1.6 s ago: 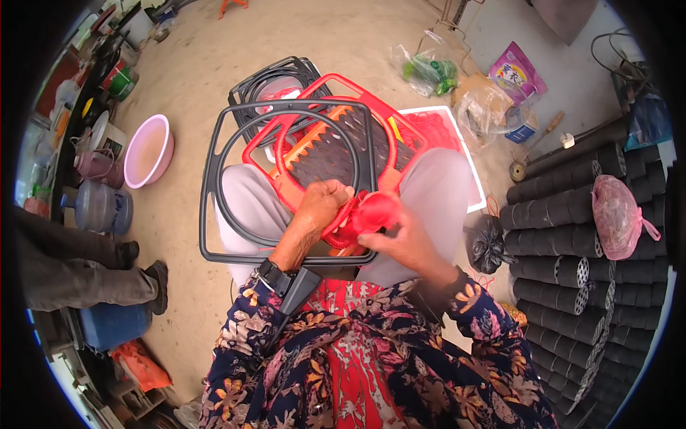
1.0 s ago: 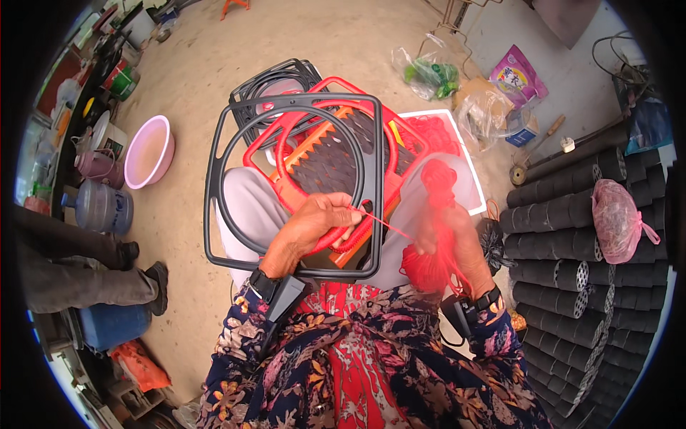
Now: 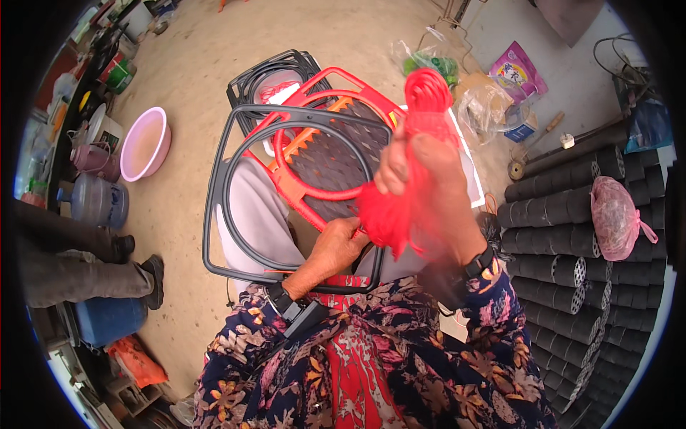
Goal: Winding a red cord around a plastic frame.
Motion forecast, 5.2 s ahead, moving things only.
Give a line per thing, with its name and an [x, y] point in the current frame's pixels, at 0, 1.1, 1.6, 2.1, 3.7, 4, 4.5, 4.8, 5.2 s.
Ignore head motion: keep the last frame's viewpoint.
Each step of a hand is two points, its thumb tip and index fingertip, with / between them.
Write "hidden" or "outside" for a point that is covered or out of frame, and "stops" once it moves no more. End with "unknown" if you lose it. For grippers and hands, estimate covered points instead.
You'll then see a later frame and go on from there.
black plastic frame with inner ring: [297, 197] [299, 198] [299, 201] [289, 196] [285, 175] [286, 179] [278, 187] stops
bundle of red cord: [413, 161] [333, 181] [350, 183] [349, 202] [359, 193] [360, 200] [355, 201] [337, 209] [388, 194]
left hand: [370, 231]/[361, 237] [364, 227]/[359, 254] [362, 232]/[360, 250] [348, 213]/[351, 231] [340, 168]/[348, 175] [339, 169]/[347, 176] [335, 176]/[343, 186] [334, 183]/[343, 188] [337, 183]/[343, 194]
right hand: [418, 141]/[399, 136] [336, 194]/[319, 192] [349, 200]/[348, 199] [354, 195]/[348, 192] [369, 225]/[375, 181] [373, 223]/[363, 190] [361, 215]/[365, 189] [335, 220]/[339, 187] [407, 167]/[395, 167]

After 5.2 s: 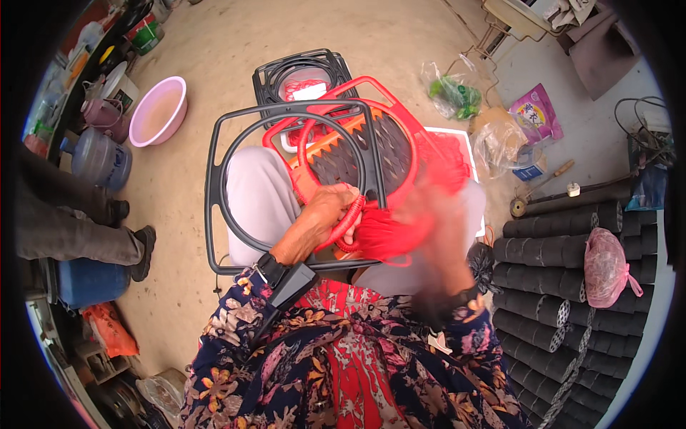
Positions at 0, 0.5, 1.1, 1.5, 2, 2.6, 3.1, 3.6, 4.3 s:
black plastic frame with inner ring: [294, 186] [303, 183] [306, 185] [307, 189] [323, 192] [328, 193] [321, 209] [324, 212] [321, 217]
bundle of red cord: [411, 212] [514, 261] [424, 248] [422, 250] [443, 212] [426, 199] [424, 222] [425, 229] [421, 238]
left hand: [355, 191]/[359, 203] [358, 195]/[365, 212] [358, 203]/[371, 220] [369, 211]/[377, 227] [395, 213]/[396, 232] [402, 214]/[403, 230] [395, 245]/[394, 258] [395, 253]/[391, 270] [388, 265]/[384, 281]
right hand: [434, 190]/[422, 188] [505, 255]/[506, 253] [400, 246]/[401, 243] [399, 257]/[402, 247] [423, 185]/[428, 179] [412, 183]/[412, 176] [410, 206]/[409, 201] [409, 218]/[409, 212] [407, 224]/[405, 219]

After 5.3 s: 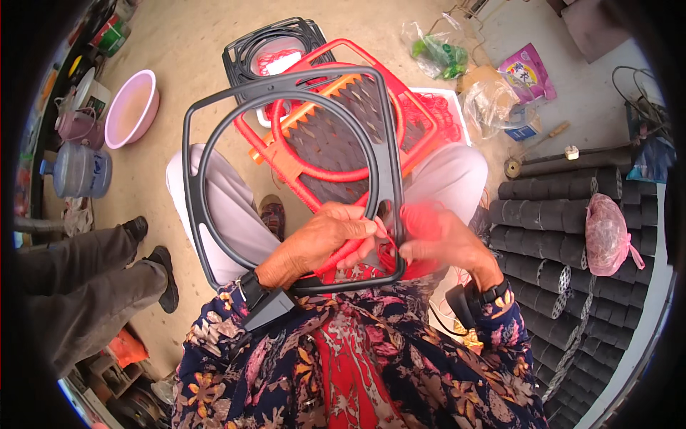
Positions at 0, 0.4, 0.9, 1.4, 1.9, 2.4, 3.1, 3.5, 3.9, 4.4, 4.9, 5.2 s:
black plastic frame with inner ring: [292, 182] [307, 168] [306, 176] [303, 177] [304, 176] [306, 173] [304, 171] [288, 162] [281, 157] [280, 159] [278, 162] [270, 161]
bundle of red cord: [414, 230] [433, 257] [420, 169] [337, 131] [341, 74] [328, 161] [357, 174] [357, 181] [356, 175] [355, 179] [349, 176] [364, 192]
left hand: [378, 226]/[385, 238] [381, 223]/[375, 233] [383, 224]/[359, 240] [376, 218]/[360, 239] [382, 223]/[363, 239] [381, 222]/[365, 236] [378, 218]/[366, 228] [360, 193]/[350, 204] [356, 181]/[346, 188] [355, 181]/[348, 189] [356, 182]/[350, 196] [354, 168]/[353, 185]
right hand: [402, 249]/[398, 236] [426, 269]/[430, 261] [407, 200]/[405, 171] [349, 166]/[332, 160] [298, 60]/[314, 47] [345, 179]/[321, 168] [368, 195]/[360, 196] [374, 194]/[378, 185] [374, 221]/[362, 212] [365, 228]/[362, 220] [368, 228]/[360, 221] [379, 177]/[371, 172]

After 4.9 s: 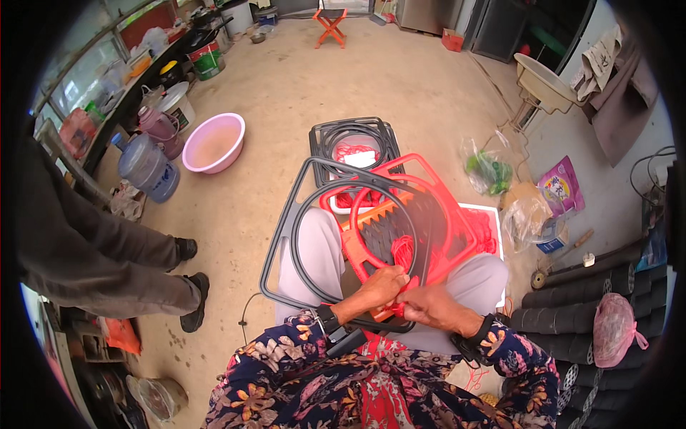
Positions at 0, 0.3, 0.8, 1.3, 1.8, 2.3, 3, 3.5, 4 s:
black plastic frame with inner ring: [349, 246] [347, 243] [341, 249] [349, 244] [360, 259] [362, 262] [365, 266] stops
bundle of red cord: [404, 270] [415, 283] [399, 279] [515, 309] [555, 302] [476, 204] [372, 250] [382, 255] [395, 258]
left hand: [407, 276]/[400, 286] [409, 265]/[406, 277] [397, 264]/[404, 280] [399, 262]/[395, 276] [413, 303]/[407, 310] [416, 309]/[404, 317] [423, 313]/[407, 320] [419, 310]/[402, 323] [423, 313]/[409, 323]
right hand: [409, 313]/[404, 306] [429, 275]/[423, 270] [398, 295]/[404, 276] [539, 293]/[513, 289] [585, 273]/[563, 265] [477, 192]/[474, 166] [375, 267]/[356, 252] [400, 258]/[379, 241] [392, 280]/[391, 277]

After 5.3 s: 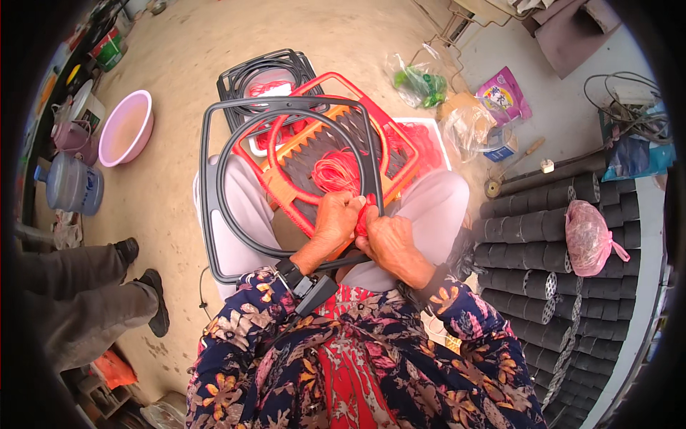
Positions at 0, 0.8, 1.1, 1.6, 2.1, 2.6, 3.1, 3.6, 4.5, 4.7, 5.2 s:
black plastic frame with inner ring: [292, 189] [287, 188] [272, 190] [274, 185] [282, 185] [292, 198] [298, 205] [302, 204] [298, 209] [300, 207] [283, 195]
bundle of red cord: [352, 196] [361, 215] [345, 208] [375, 194] [485, 248] [521, 223] [416, 85] [322, 196] [336, 191] [340, 193] [344, 199]
left hand: [362, 196]/[356, 214] [359, 191]/[352, 211] [340, 182]/[341, 197] [339, 179]/[339, 194] [351, 199]/[351, 208] [360, 244]/[356, 250] [367, 246]/[354, 255] [371, 247]/[358, 260] [378, 246]/[364, 260] [376, 242]/[364, 256] [363, 210]/[364, 231]
right hand: [363, 237]/[374, 220] [379, 222]/[391, 230] [350, 244]/[358, 214] [369, 206]/[373, 182] [513, 218]/[485, 220] [578, 163]/[543, 161] [478, 1]/outside [332, 206]/[317, 200] [351, 224]/[351, 222] [356, 228]/[354, 227] [365, 206]/[357, 197]

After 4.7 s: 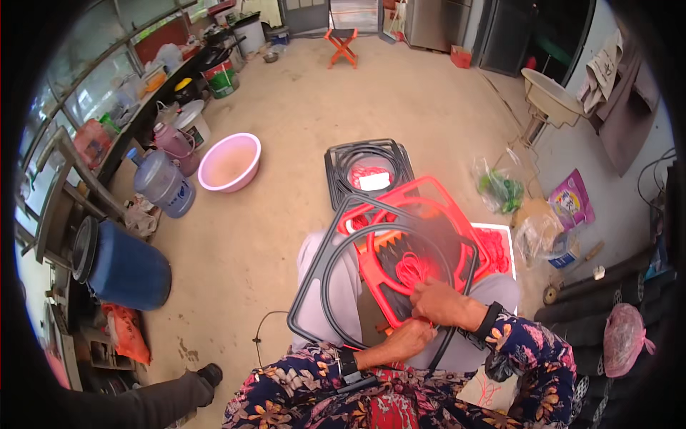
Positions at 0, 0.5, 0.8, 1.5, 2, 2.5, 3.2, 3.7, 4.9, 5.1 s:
black plastic frame with inner ring: [384, 289] [372, 275] [373, 265] [382, 271] [376, 270] [366, 272] [366, 270] [374, 274] [378, 292] [376, 293]
bundle of red cord: [418, 284] [422, 290] [420, 295] [425, 295] [423, 291] [431, 308] [454, 289] [510, 324] [464, 352] [467, 349]
left hand: [438, 330]/[425, 340] [434, 302]/[430, 319] [433, 285]/[428, 297] [439, 296]/[432, 305] [437, 295]/[430, 302] [431, 289]/[429, 298] [413, 274]/[419, 282] [416, 290]/[421, 301] [425, 327]/[423, 336] [422, 319]/[422, 327]
right hand: [424, 316]/[422, 315] [438, 299]/[435, 291] [431, 325]/[440, 310] [424, 336]/[443, 334] [424, 332]/[438, 330] [445, 320]/[448, 329] [446, 299]/[454, 275] [524, 294]/[505, 302] [450, 359]/[449, 353] [457, 352]/[454, 345]

